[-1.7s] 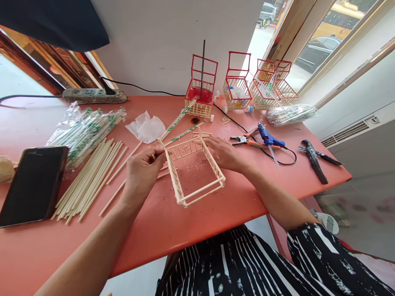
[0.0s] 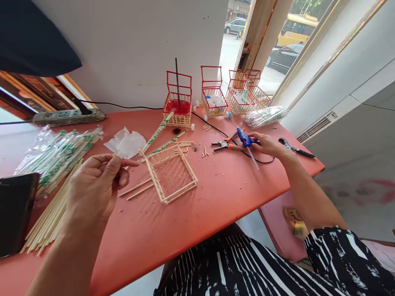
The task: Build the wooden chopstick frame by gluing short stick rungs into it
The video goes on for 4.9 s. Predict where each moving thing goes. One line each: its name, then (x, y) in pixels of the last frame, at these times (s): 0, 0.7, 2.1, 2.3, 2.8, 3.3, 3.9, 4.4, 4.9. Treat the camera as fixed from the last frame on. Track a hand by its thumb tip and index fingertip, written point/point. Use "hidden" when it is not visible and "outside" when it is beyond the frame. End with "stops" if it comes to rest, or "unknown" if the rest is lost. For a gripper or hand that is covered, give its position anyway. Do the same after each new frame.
blue hot glue gun: (245, 138) (253, 116) (201, 149) (201, 150) (202, 149) (201, 152) (198, 157) stops
short wooden stick rung: hidden (153, 150) (158, 157) (159, 157) (160, 158) (150, 156) (148, 156) stops
left hand: (132, 153)/(120, 162) (161, 155)/(155, 154) (166, 158)/(164, 157) (166, 159)/(164, 156) (168, 160)/(165, 158) (152, 155)/(151, 155) (149, 149)/(144, 160) (152, 149)/(142, 159) (146, 154)/(143, 159)
right hand: (251, 144)/(246, 138) (244, 125)/(239, 127) (200, 159)/(203, 167) (201, 160)/(206, 167) (202, 161)/(203, 166) (199, 164)/(201, 168) (196, 170)/(199, 172) stops

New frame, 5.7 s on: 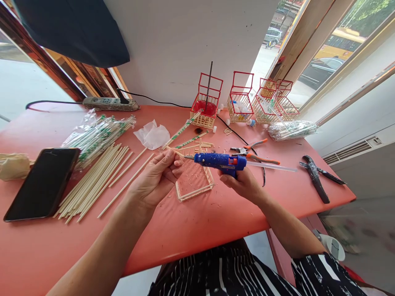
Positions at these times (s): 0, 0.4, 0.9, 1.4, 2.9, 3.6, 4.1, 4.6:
blue hot glue gun: (222, 163) (233, 153) (271, 147) (266, 149) stops
short wooden stick rung: (176, 152) (176, 154) (182, 162) (189, 166) (204, 178) (214, 173) (213, 169) (214, 167)
black smartphone: (43, 183) (43, 183) (43, 183) (43, 183) (43, 183) (43, 183) (49, 179) (47, 165)
left hand: (177, 151)/(171, 155) (179, 151)/(173, 160) (186, 159)/(177, 165) (192, 166)/(182, 167) (215, 189)/(199, 183) (169, 174)/(170, 176) (62, 181)/(0, 167) (82, 174)/(10, 155)
right hand: (216, 175)/(222, 177) (227, 164)/(226, 159) (273, 155)/(272, 147) (274, 158)/(266, 146) (202, 187)/(205, 185) (211, 176)/(217, 175) (209, 171)/(215, 169) (211, 168)/(216, 167)

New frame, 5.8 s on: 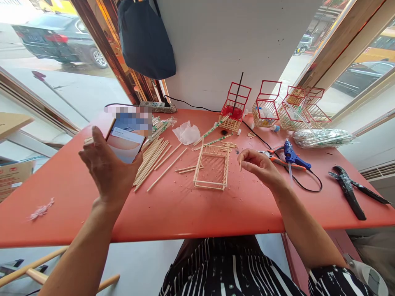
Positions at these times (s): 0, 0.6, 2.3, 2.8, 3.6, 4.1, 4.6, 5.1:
wooden chopstick frame: (212, 168) (212, 168) (212, 168) (212, 168) (219, 165) (228, 157) (231, 161) (229, 161)
short wooden stick rung: (241, 163) (239, 163) (239, 164) (240, 164) (245, 160) (253, 157) (233, 165) (231, 165)
black smartphone: (127, 138) (123, 138) (116, 153) (117, 161) stops
left hand: (140, 154)/(91, 129) (138, 155)/(89, 129) (128, 156)/(95, 139) (193, 185)/(203, 178) (201, 170)/(210, 171) (216, 151)/(219, 151) (218, 159)/(224, 158) (216, 160)/(224, 158)
right hand: (238, 163)/(242, 165) (237, 164)/(241, 165) (237, 165)/(241, 166) (238, 165)/(243, 166) (243, 161)/(246, 163) (250, 157)/(253, 161) (236, 166)/(237, 172) (233, 165)/(231, 169)

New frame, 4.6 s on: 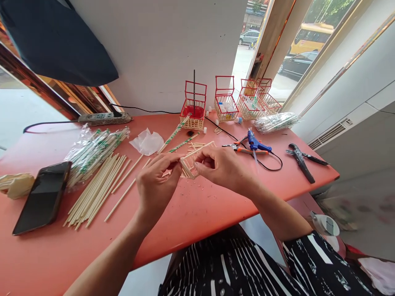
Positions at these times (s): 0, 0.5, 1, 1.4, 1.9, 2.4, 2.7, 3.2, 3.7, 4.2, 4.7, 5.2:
short wooden stick rung: (194, 165) (193, 165) (192, 167) (192, 168) (193, 168) (193, 170) (193, 171) (193, 170) (193, 171) (193, 173) (196, 177) (194, 182)
left hand: (179, 162)/(185, 160) (178, 164)/(185, 160) (178, 164)/(185, 161) (180, 165)/(186, 162) (178, 165)/(185, 163) (178, 166)/(187, 165) (180, 166)/(187, 165) (179, 167)/(187, 165) (180, 167)/(188, 166) (178, 166)/(185, 163) (181, 169)/(189, 168) (182, 174)/(190, 169)
right hand: (198, 165)/(199, 171) (195, 164)/(194, 170) (194, 165)/(199, 172) (192, 167)/(198, 173) (198, 166)/(209, 176) (195, 171)/(202, 181) (196, 171)/(205, 182) (195, 169)/(203, 180) (195, 170)/(203, 181) (210, 154)/(213, 160) (215, 164)/(215, 164) (213, 169)/(214, 167)

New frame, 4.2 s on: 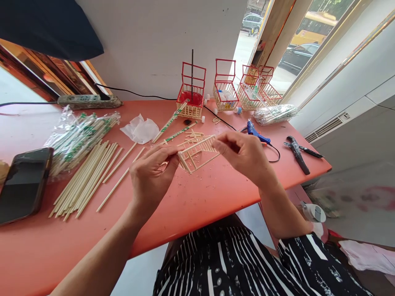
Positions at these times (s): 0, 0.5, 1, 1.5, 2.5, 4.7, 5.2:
wooden chopstick frame: (197, 154) (194, 152) (192, 152) (192, 157) (192, 157) (194, 156) (189, 157)
short wooden stick rung: (193, 162) (195, 166) (193, 171) (193, 178) (191, 181) (192, 178) (196, 175)
left hand: (176, 154)/(183, 152) (180, 158)/(188, 156) (180, 163)/(189, 159) (156, 167)/(164, 162) (135, 159)/(138, 157) (11, 178)/outside unknown
right hand: (212, 142)/(214, 149) (215, 153)/(215, 154) (213, 159)/(213, 157) (212, 166)/(213, 165) (211, 170)/(213, 169) (214, 164)/(217, 166) (212, 159)/(214, 162)

